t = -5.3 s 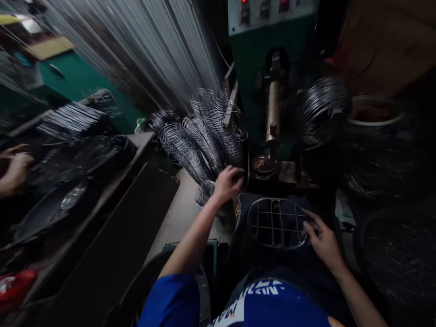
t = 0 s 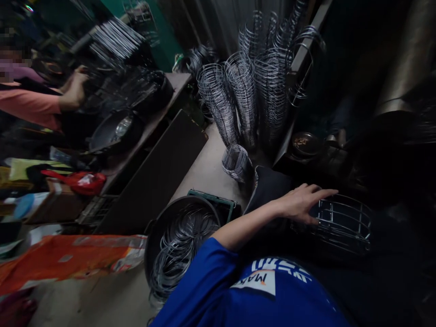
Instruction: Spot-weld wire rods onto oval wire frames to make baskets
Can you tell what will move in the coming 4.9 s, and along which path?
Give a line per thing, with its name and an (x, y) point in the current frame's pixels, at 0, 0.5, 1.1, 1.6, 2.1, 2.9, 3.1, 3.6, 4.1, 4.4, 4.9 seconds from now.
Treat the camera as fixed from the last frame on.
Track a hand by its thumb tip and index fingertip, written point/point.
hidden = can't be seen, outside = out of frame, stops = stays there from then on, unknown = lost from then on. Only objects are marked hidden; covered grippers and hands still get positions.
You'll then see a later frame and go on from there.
oval wire basket: (341, 223) (341, 225) (327, 188) (333, 181) (335, 170) (331, 163) (332, 156) (333, 146) (321, 148) (331, 167) (342, 168)
short wire rods: hidden hidden (416, 226) hidden hidden hidden hidden hidden (372, 174) hidden hidden
left hand: (321, 223)/(338, 191) (320, 223)/(338, 191) (305, 196)/(315, 180) (308, 189)/(320, 173) (310, 180)/(321, 164) (315, 170)/(323, 153) (316, 162)/(323, 146) (315, 152)/(322, 135) (297, 159)/(290, 145) (310, 177)/(311, 157) (320, 177)/(325, 157)

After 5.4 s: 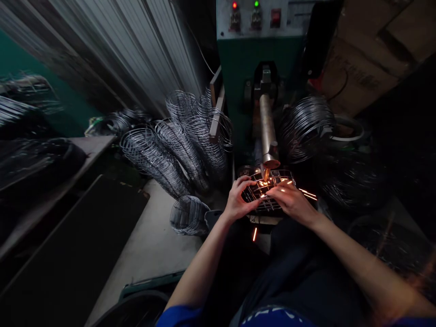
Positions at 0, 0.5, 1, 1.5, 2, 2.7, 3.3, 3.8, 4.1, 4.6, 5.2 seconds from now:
oval wire basket: (268, 191) (265, 181) (265, 179) (262, 204) (265, 199) (264, 194) (262, 188) (262, 183) (257, 180) stops
short wire rods: hidden hidden (293, 208) (288, 223) hidden hidden hidden (283, 216) (266, 252) (263, 249) hidden
left hand: (261, 200)/(255, 184) (259, 189)/(253, 175) (254, 197)/(241, 180) (255, 212)/(245, 189) (264, 208)/(255, 184) (264, 200)/(251, 177) (263, 190)/(250, 170) (258, 188)/(244, 162) (251, 202)/(237, 180) (254, 199)/(241, 183) (253, 198)/(239, 179)
right hand: (274, 197)/(265, 196) (271, 185)/(271, 186) (294, 207)/(291, 205) (292, 220)/(286, 219) (276, 208)/(265, 202) (276, 199)/(263, 195) (269, 185)/(269, 188) (282, 214)/(282, 213) (263, 252)/(266, 248) (259, 259)/(263, 254) (261, 258)/(267, 255)

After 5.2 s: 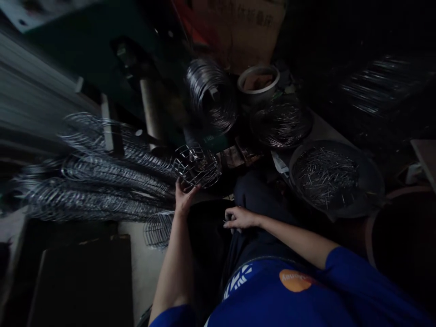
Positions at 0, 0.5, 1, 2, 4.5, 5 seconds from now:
right hand: (224, 228)/(228, 222) (228, 237)/(234, 231) (216, 247)/(219, 242) (216, 249)/(220, 242) unknown

